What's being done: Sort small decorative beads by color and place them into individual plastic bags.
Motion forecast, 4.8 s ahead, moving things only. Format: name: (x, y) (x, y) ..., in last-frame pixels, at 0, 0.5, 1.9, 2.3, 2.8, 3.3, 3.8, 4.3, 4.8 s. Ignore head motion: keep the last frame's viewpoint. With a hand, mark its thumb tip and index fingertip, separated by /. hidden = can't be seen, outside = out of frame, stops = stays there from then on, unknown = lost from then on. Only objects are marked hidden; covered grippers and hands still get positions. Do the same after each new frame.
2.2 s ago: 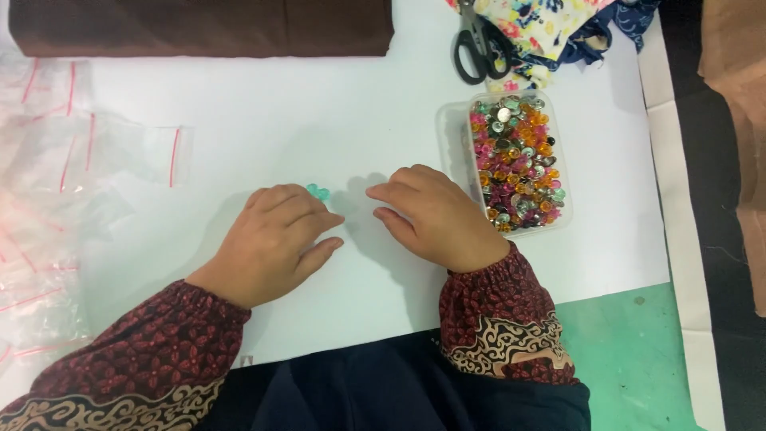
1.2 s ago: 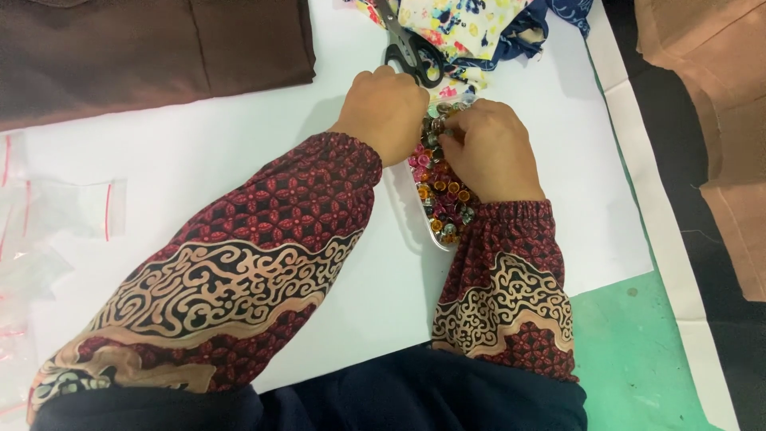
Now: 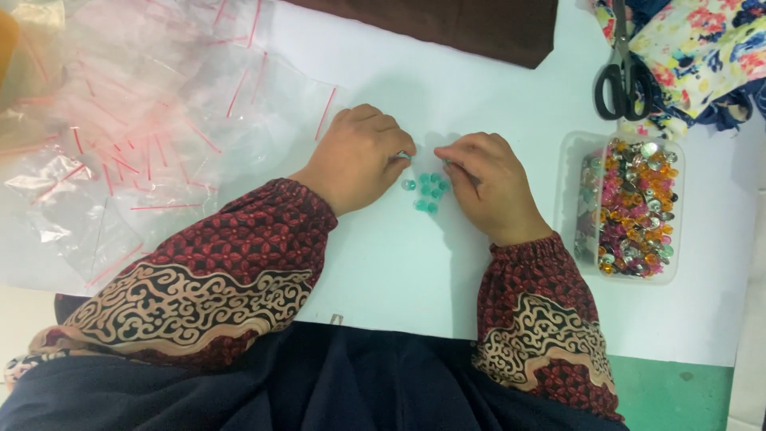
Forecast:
small clear zip bag with red seal: (302, 105) (302, 105) (302, 105) (302, 105) (302, 105) (302, 105) (302, 105) (302, 105) (240, 80)
left hand: (403, 162)/(406, 153) (398, 173)/(404, 171) (402, 178)/(411, 163) (395, 173)/(406, 172) (391, 176)/(407, 177) (392, 167)/(405, 165) (401, 176)/(409, 166) (311, 259)/(308, 244) (255, 163)/(259, 142)
right hand: (450, 158)/(436, 151) (449, 156)/(432, 156) (442, 192)/(436, 169) (440, 188)/(437, 167) (441, 182)/(438, 165) (438, 185)/(436, 165) (439, 188)/(438, 164) (346, 205)/(345, 194) (314, 131)/(321, 132)

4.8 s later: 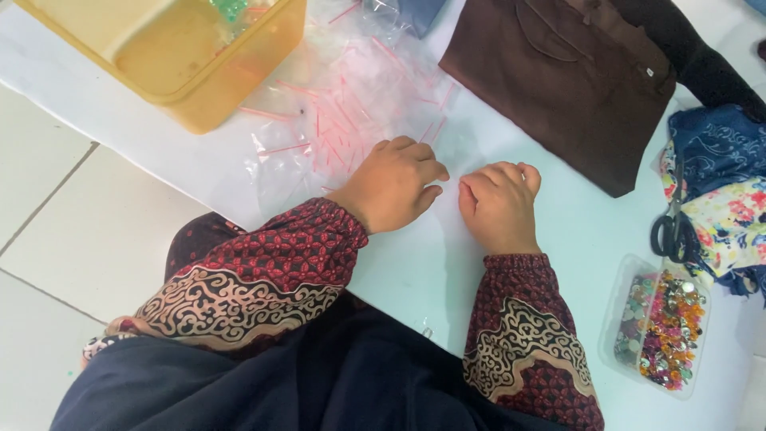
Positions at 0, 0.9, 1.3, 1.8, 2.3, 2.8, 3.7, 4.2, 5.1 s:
small clear zip bag with red seal: (421, 129) (526, 202) (535, 215) (532, 211) (525, 215) (521, 213) (522, 186) (530, 216) (532, 206)
left hand: (436, 191)/(441, 178) (551, 185)/(547, 191) (546, 227)/(589, 181) (548, 220)/(578, 177) (547, 214)/(572, 186) (540, 222)/(564, 186) (555, 207)/(567, 158) (556, 232)/(576, 190) (560, 225)/(578, 179)
right hand: (463, 183)/(465, 186) (560, 200)/(553, 193) (566, 200)/(566, 209) (576, 199)/(564, 206) (562, 203)/(566, 199) (538, 265)/(536, 245) (564, 235)/(564, 226) (540, 241)/(547, 250) (544, 257)/(544, 250)

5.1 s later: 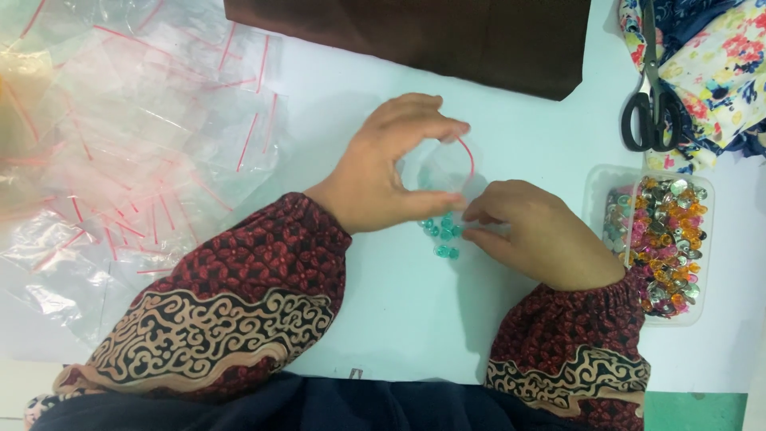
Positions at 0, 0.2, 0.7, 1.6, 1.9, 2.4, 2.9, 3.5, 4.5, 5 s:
small clear zip bag with red seal: (440, 165) (445, 172) (449, 184) (436, 157) (444, 175) (431, 151) (430, 146) (422, 145) (454, 189) (441, 171)
bunch of teal beads: (443, 232) (443, 232) (443, 232) (443, 232) (443, 232) (443, 232) (443, 232) (443, 232) (476, 189) (422, 180)
left hand: (459, 204)/(463, 132) (466, 212)/(467, 137) (460, 217)/(470, 153) (458, 190)/(460, 124) (457, 203)/(465, 141) (453, 176)/(450, 117) (449, 171)/(444, 107) (449, 170)/(441, 101) (457, 214)/(473, 152) (457, 204)/(462, 133)
right hand: (467, 234)/(469, 221) (464, 243)/(470, 227) (496, 190)/(510, 176) (461, 207)/(462, 204) (501, 184)/(500, 178) (445, 239)/(439, 217) (466, 211)/(462, 202) (447, 225)/(448, 212) (475, 195)/(498, 177) (449, 274)/(440, 244)

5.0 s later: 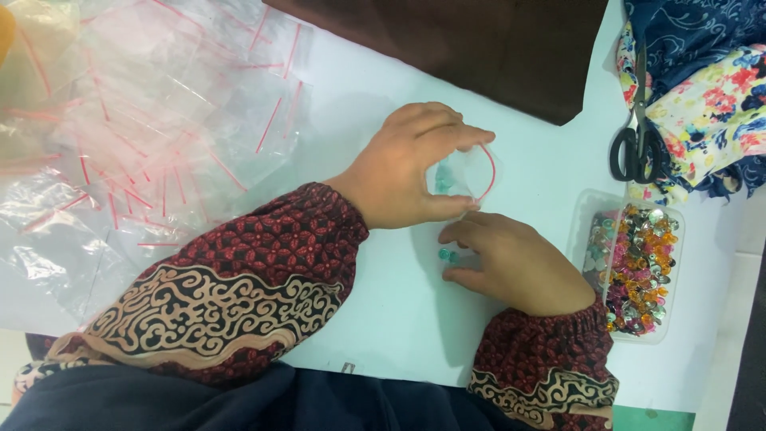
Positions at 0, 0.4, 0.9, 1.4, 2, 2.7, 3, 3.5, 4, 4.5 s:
small clear zip bag with red seal: (463, 172) (456, 158) (469, 191) (554, 40) (693, 36) (732, 7) (690, 40) (670, 38) (670, 49) (660, 59)
bunch of teal beads: (443, 180) (435, 169) (473, 195) (504, 136) (602, 134) (610, 94) (592, 113) (573, 119) (580, 114) (583, 104)
left hand: (474, 206)/(489, 139) (473, 190)/(483, 127) (472, 212)/(491, 162) (602, 71)/outside (601, 102)/(590, 70) (598, 102)/(603, 70) (577, 109)/(597, 69) (582, 62)/(595, 59) (575, 45)/(601, 32) (574, 37)/(600, 29)
right hand: (451, 274)/(444, 245) (451, 258)/(443, 243) (495, 200)/(518, 188) (528, 117)/(588, 55) (645, 87)/(630, 94) (595, 118)/(678, 63) (653, 91)/(720, 47) (632, 92)/(650, 82) (639, 96)/(656, 85) (626, 103)/(670, 92)

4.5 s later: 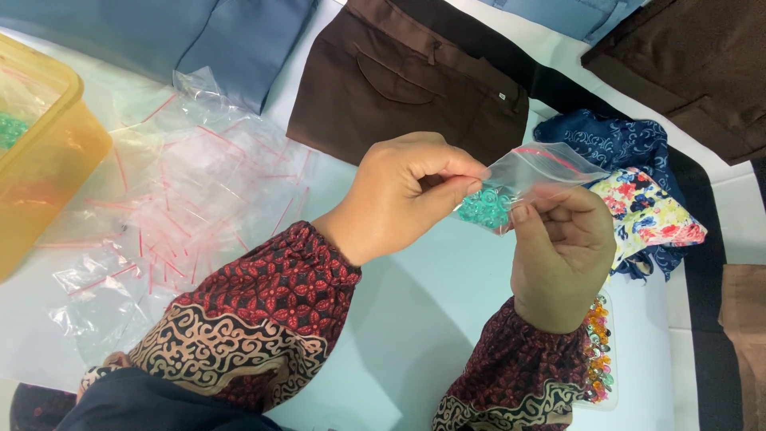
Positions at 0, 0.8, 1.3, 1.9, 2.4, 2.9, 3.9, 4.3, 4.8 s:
small clear zip bag with red seal: (522, 186) (528, 188) (515, 200) (502, 211) (501, 209) (499, 210) (494, 204) (508, 177) (519, 174)
bunch of teal beads: (486, 207) (491, 215) (482, 231) (479, 231) (477, 230) (475, 233) (462, 225) (472, 213) (479, 208)
left hand: (474, 175)/(484, 173) (475, 180)/(488, 177) (485, 198)/(497, 196) (479, 193)/(491, 194) (479, 191)/(490, 192) (491, 197)/(503, 191) (488, 186)/(504, 186) (481, 188)/(487, 160) (479, 178)/(482, 178)
right hand: (518, 207)/(537, 202) (527, 203)/(532, 199) (495, 205)/(501, 201) (509, 210)/(514, 203) (505, 210)/(508, 205) (511, 213)/(514, 201) (535, 207)/(533, 197) (503, 204)/(510, 203) (508, 206)/(531, 185)

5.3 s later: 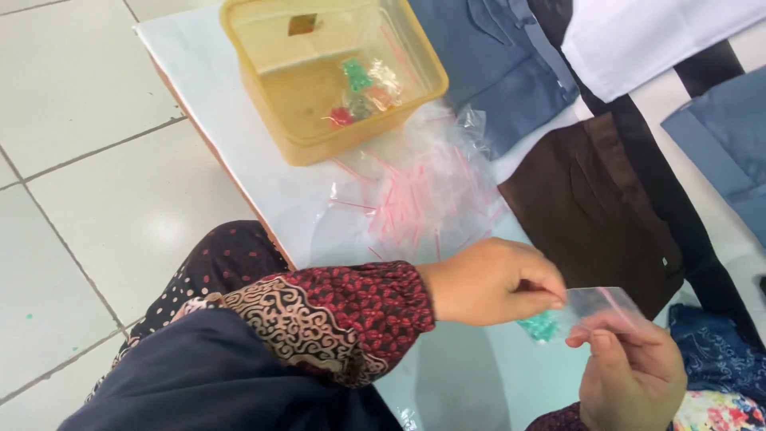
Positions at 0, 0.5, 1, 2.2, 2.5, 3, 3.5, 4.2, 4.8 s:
small clear zip bag with red seal: (574, 312) (580, 345) hidden hidden hidden hidden hidden hidden hidden
bunch of teal beads: (539, 326) (558, 347) hidden hidden hidden hidden hidden hidden hidden
left hand: (554, 301)/(556, 304) (580, 334)/(578, 331) (518, 127)/(521, 123) outside outside outside outside outside outside
right hand: (596, 331)/(590, 324) (590, 357)/(601, 357) (569, 168)/(572, 155) outside outside outside outside outside outside

